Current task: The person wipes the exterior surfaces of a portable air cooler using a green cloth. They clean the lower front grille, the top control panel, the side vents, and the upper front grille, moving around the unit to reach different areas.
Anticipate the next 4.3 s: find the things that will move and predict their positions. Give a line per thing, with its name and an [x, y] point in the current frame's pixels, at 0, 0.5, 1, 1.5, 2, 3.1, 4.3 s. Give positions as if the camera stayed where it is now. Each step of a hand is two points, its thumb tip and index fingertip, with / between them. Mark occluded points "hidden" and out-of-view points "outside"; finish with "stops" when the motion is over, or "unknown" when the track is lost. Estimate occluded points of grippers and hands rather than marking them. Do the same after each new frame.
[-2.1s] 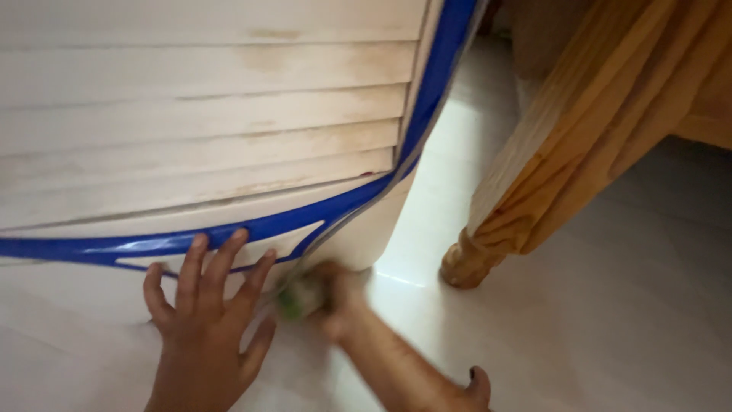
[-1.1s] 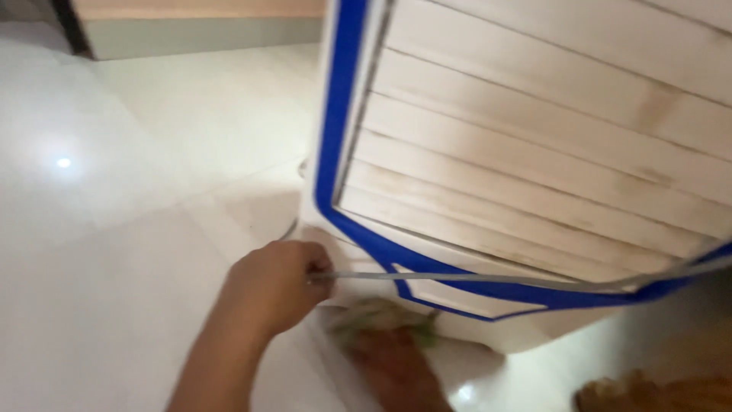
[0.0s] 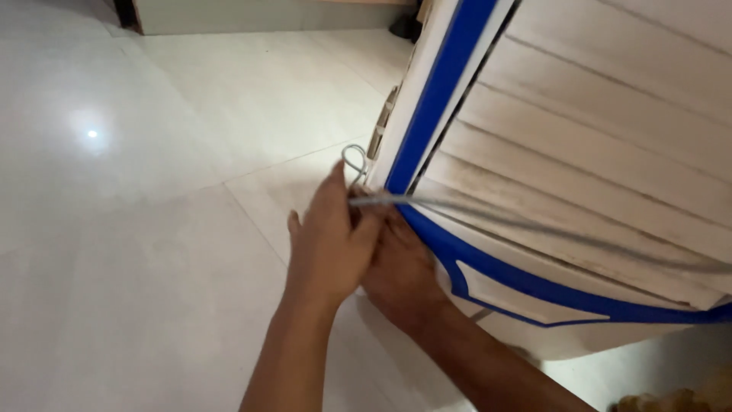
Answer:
green cleaning cloth: [415, 280] [404, 275] [392, 270] [412, 292] [438, 331] [592, 366] [700, 277]
grey power cord: [435, 205] [444, 210] [490, 295] [574, 393] stops
left hand: [381, 207]/[343, 166] [397, 215]/[354, 165] [430, 300]/[356, 198] [443, 237]/[365, 199] [450, 237]/[392, 193] [550, 298]/[462, 239] [586, 297]/[564, 207]
right hand: [374, 240]/[365, 210] [346, 254]/[343, 227] [396, 308]/[379, 291] [345, 289]/[332, 258] [463, 367]/[438, 344] outside/[582, 404] [686, 319]/[657, 286]

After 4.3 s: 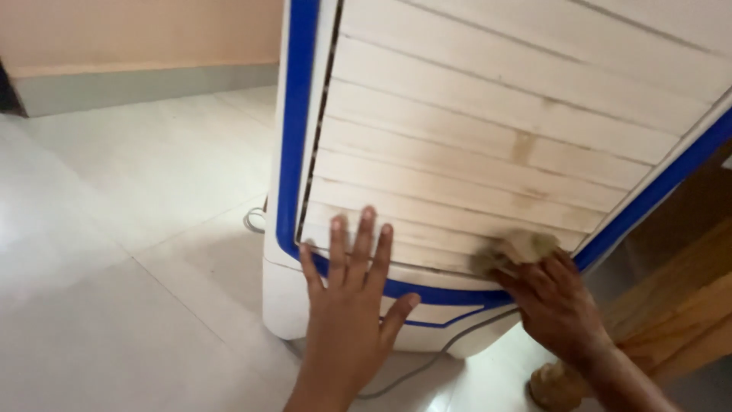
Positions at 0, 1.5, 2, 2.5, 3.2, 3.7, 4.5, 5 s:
green cleaning cloth: [515, 252] [478, 233] [443, 184] [541, 99] [490, 141] [423, 231] [534, 141] [593, 120]
left hand: [416, 293]/[383, 224] [402, 283]/[387, 214] [391, 278]/[374, 199] [386, 280]/[365, 203] [384, 287]/[364, 205] [389, 296]/[364, 217] [512, 116]/[511, 33] [503, 116]/[504, 33]
right hand: [516, 287]/[488, 267] [462, 265]/[455, 235] [411, 220]/[414, 172] [460, 125]/[483, 70] [485, 156]/[484, 121] [406, 257]/[416, 206] [516, 178]/[534, 127] [563, 171]/[588, 125]

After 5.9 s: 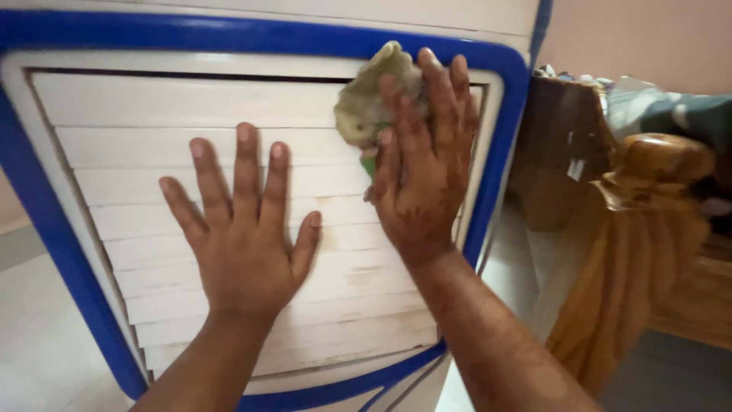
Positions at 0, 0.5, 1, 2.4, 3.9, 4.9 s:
green cleaning cloth: [377, 109] [369, 202] [334, 316] [312, 162] [220, 344] [376, 159]
left hand: [315, 210]/[280, 143] [309, 207]/[273, 139] [310, 212]/[274, 146] [308, 213]/[284, 155] [51, 192]/[66, 166] [46, 214]/[22, 205]
right hand: [391, 140]/[396, 92] [358, 234]/[365, 197] [333, 327]/[329, 306] [303, 183]/[308, 151] [209, 382]/[197, 361] [344, 196]/[363, 132]

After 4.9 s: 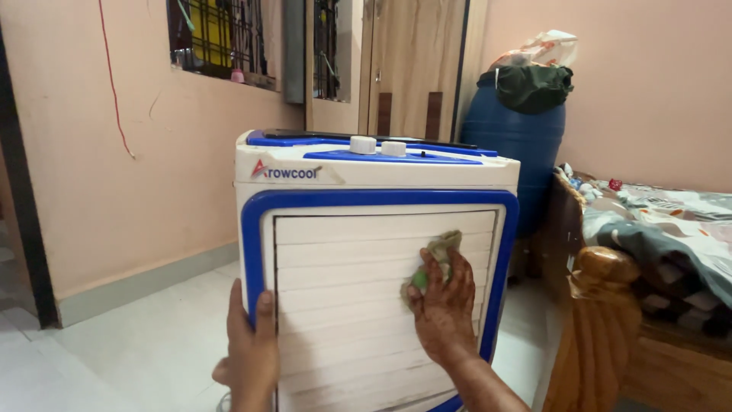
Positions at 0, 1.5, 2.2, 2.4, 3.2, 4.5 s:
green cleaning cloth: [432, 265] [286, 187] [324, 195] [344, 185] [475, 178] [410, 139]
white and blue air cooler: [377, 292] [361, 262] [370, 260] [382, 244] [416, 240] [395, 241]
left hand: [267, 291]/[238, 282] [250, 131]/[270, 128] [284, 133]/[291, 140] [303, 126]/[303, 134] [406, 123]/[394, 122] [346, 110]/[332, 120]
right hand: [411, 287]/[425, 249] [259, 163]/[288, 135] [305, 168]/[320, 144] [327, 162]/[340, 140] [457, 152]/[458, 134] [387, 137]/[415, 121]

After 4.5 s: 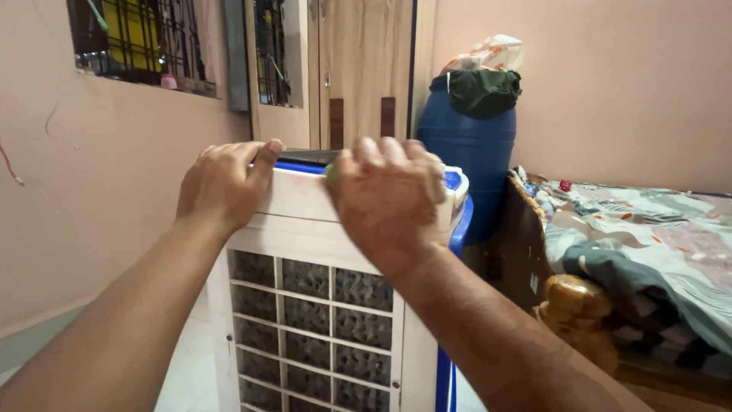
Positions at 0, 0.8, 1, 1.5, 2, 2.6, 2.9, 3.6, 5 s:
green cleaning cloth: [343, 177] [342, 203] [346, 201] [370, 192] [358, 164] [258, 169] [383, 177] [369, 184] [239, 182]
white and blue air cooler: [332, 298] [342, 298] [339, 303] [336, 321] [314, 291] [310, 299] stops
left hand: [273, 144]/[265, 152] [270, 156]/[268, 167] [266, 148]/[258, 161] [274, 143]/[230, 168] [249, 179]/[229, 153] [228, 167]/[228, 149] [235, 164]/[230, 145] [236, 183]/[232, 160] [227, 194]/[218, 162]
right hand: [315, 178]/[348, 156] [276, 184]/[316, 172] [280, 183]/[318, 173] [305, 152]/[338, 141] [323, 155]/[353, 128] [230, 182]/[246, 141] [369, 179]/[388, 160] [347, 193]/[367, 166] [231, 194]/[233, 159]

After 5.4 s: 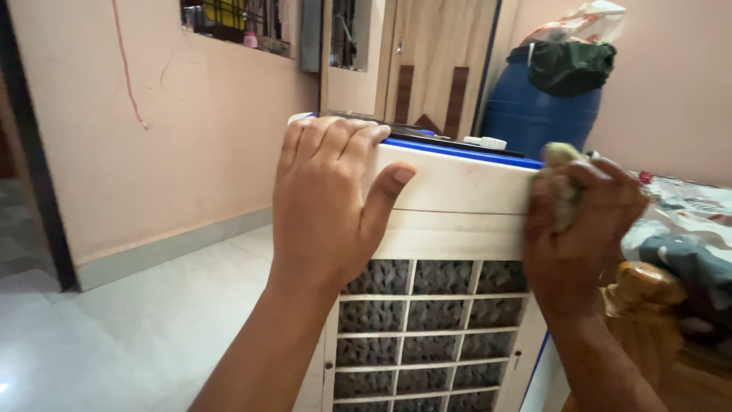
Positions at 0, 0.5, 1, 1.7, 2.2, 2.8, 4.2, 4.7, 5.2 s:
green cleaning cloth: [560, 183] [388, 159] [529, 178] [479, 163] [376, 147] [292, 149] [583, 171] [557, 321] [581, 257]
left hand: [411, 163]/[379, 127] [403, 172]/[370, 132] [402, 167]/[376, 133] [250, 129]/[314, 126] [204, 124]/[302, 127] [215, 130]/[308, 125] [501, 300]/[499, 232] [507, 374]/[504, 320] [508, 364]/[498, 317]
right hand: [530, 180]/[555, 169] [370, 187]/[382, 148] [503, 173]/[526, 161] [436, 182]/[464, 152] [378, 181]/[380, 143] [297, 206]/[290, 167] [566, 193]/[581, 174] [542, 335]/[553, 319] [565, 281]/[579, 264]

